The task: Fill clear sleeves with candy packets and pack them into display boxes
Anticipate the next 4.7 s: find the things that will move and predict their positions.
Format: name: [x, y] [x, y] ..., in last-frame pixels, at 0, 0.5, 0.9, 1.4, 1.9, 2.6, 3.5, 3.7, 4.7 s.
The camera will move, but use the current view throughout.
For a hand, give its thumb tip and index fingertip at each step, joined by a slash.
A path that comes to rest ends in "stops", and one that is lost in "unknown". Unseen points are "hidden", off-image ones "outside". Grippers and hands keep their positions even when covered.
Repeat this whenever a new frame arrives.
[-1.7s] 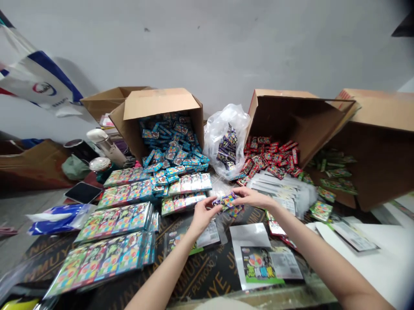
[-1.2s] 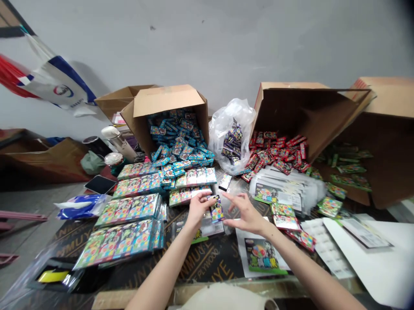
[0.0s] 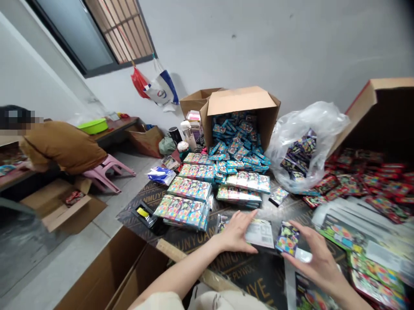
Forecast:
clear sleeve with green print: [246, 231] [246, 232] [252, 238] [250, 224] [256, 225] [265, 230] [244, 231] [244, 231] [264, 236]
purple candy packet: [287, 239] [289, 247] [284, 247] [272, 224] [274, 223] hidden hidden hidden hidden
red candy packet: [378, 291] [378, 291] [378, 291] [378, 291] [378, 291] [378, 291] [292, 252] [285, 250] [280, 242]
left hand: [258, 255]/[257, 211] [261, 263]/[259, 213] [264, 267]/[262, 216] [259, 244]/[254, 205] [261, 238]/[255, 205] [271, 244]/[260, 212] [300, 244]/[301, 250] [284, 238]/[282, 244] [265, 251]/[268, 213]
right hand: [290, 251]/[293, 226] [290, 259]/[290, 229] [287, 257]/[292, 225] [282, 245]/[283, 225] [278, 247]/[279, 227] [281, 239]/[278, 231] [311, 259]/[315, 233] [295, 270]/[297, 234] [302, 258]/[305, 232]

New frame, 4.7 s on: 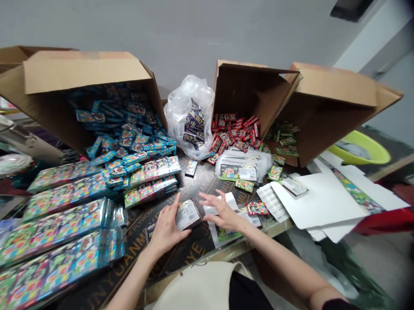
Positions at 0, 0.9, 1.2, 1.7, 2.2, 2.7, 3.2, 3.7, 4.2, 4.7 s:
clear sleeve with green print: [177, 220] [156, 235] [165, 227] [177, 228] [187, 224] [188, 235] [178, 245] [178, 255] [174, 252] [176, 250]
green candy packet: [245, 184] [196, 211] [203, 202] [196, 215] [178, 196] [181, 204] hidden hidden hidden hidden
left hand: [186, 228]/[178, 195] [195, 213]/[197, 216] [182, 235]/[178, 202] [178, 238]/[174, 203] [173, 204]/[171, 200] [173, 206]/[172, 201] [177, 210]/[177, 207] [171, 232]/[178, 230] [177, 225]/[179, 219] [176, 221]/[180, 221]
right hand: [208, 212]/[205, 192] [200, 230]/[197, 197] [206, 214]/[202, 193] [204, 235]/[191, 199] [192, 188]/[189, 189] [192, 199]/[193, 190] [191, 202]/[188, 204] [192, 213]/[189, 216] [191, 216]/[187, 212] [190, 212]/[188, 213]

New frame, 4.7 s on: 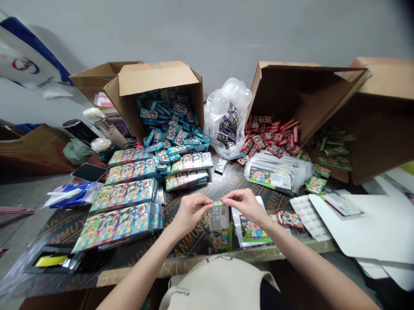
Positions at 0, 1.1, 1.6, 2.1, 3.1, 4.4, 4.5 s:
white label backing sheet: [251, 215] [247, 206] [244, 187] [246, 219] [253, 229] [255, 221] [257, 222]
left hand: [212, 206]/[215, 207] [246, 212]/[242, 193] [238, 194]/[234, 188] [237, 205]/[234, 204] [245, 207]/[239, 209] stops
right hand: [225, 201]/[222, 203] [264, 205]/[263, 212] [242, 205]/[247, 187] [248, 208]/[247, 206] [256, 202]/[257, 200] [241, 202]/[234, 195] [244, 201]/[239, 194]

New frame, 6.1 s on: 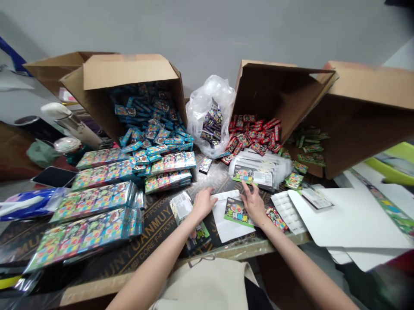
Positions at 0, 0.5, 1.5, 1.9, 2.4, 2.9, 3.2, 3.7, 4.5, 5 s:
clear sleeve with green print: [190, 222] [189, 226] [194, 230] [195, 230] [192, 232] [182, 221] [188, 192] [180, 235] stops
left hand: [215, 198]/[214, 192] [185, 202]/[183, 197] [194, 200]/[193, 201] [197, 200]/[197, 201] [196, 201]/[193, 203] [183, 191]/[183, 195] [174, 207]/[176, 200] [189, 203]/[187, 200] [191, 212]/[196, 212] [186, 211]/[186, 210]
right hand: [244, 194]/[244, 181] [222, 184]/[230, 166] [207, 192]/[217, 168] [203, 185]/[208, 159] [195, 196]/[196, 169] [208, 182]/[218, 166] [222, 184]/[229, 169] [196, 198]/[198, 183] [206, 199]/[203, 189] [183, 202]/[191, 205]

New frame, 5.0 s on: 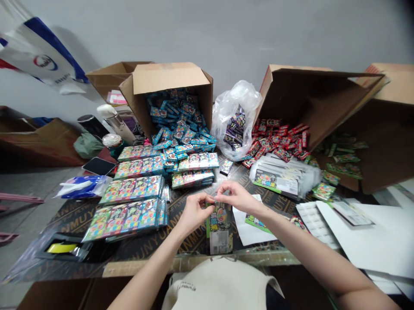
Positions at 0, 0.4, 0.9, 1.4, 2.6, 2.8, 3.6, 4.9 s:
clear sleeve with green print: [220, 227] [219, 228] [218, 226] [192, 177] stops
clear sleeve with green print: [267, 222] [267, 222] [267, 222] [267, 222] [227, 209] [219, 215] [215, 215] [226, 218]
left hand: [215, 207]/[215, 206] [222, 208]/[216, 207] [218, 213]/[218, 205] [205, 184]/[210, 172] [215, 189]/[234, 189] [214, 201]/[231, 204] [219, 203]/[224, 201] [213, 192]/[220, 192]
right hand: [214, 198]/[220, 202] [214, 198]/[220, 202] [219, 181]/[216, 180] [226, 166]/[223, 164] [232, 191]/[239, 186] [225, 197]/[235, 181] [226, 197]/[225, 180] [232, 188]/[228, 193]

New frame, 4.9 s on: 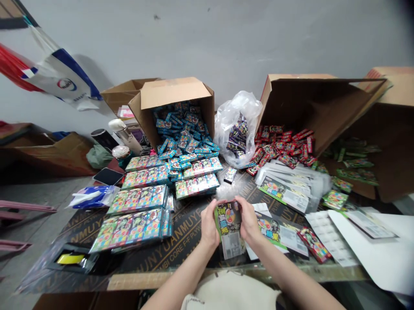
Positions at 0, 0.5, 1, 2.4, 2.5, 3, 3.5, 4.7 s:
clear sleeve with green print: [230, 229] [232, 236] [233, 239] [204, 231] [204, 230] [200, 234] [200, 234] [200, 228]
blue candy packet: hidden hidden hidden hidden hidden [233, 185] [233, 203] [232, 228]
left hand: [216, 202]/[224, 202] [228, 217]/[228, 213] [225, 213]/[226, 214] [200, 229]/[199, 216] [211, 245]/[213, 218] [224, 215]/[221, 204] [225, 214]/[224, 208] [210, 243]/[214, 210]
right hand: [236, 198]/[232, 202] [240, 208]/[233, 208] [234, 210]/[233, 211] [244, 175]/[246, 167] [249, 169]/[250, 164] [240, 191]/[235, 185] [234, 214]/[236, 189] [240, 242]/[230, 214]

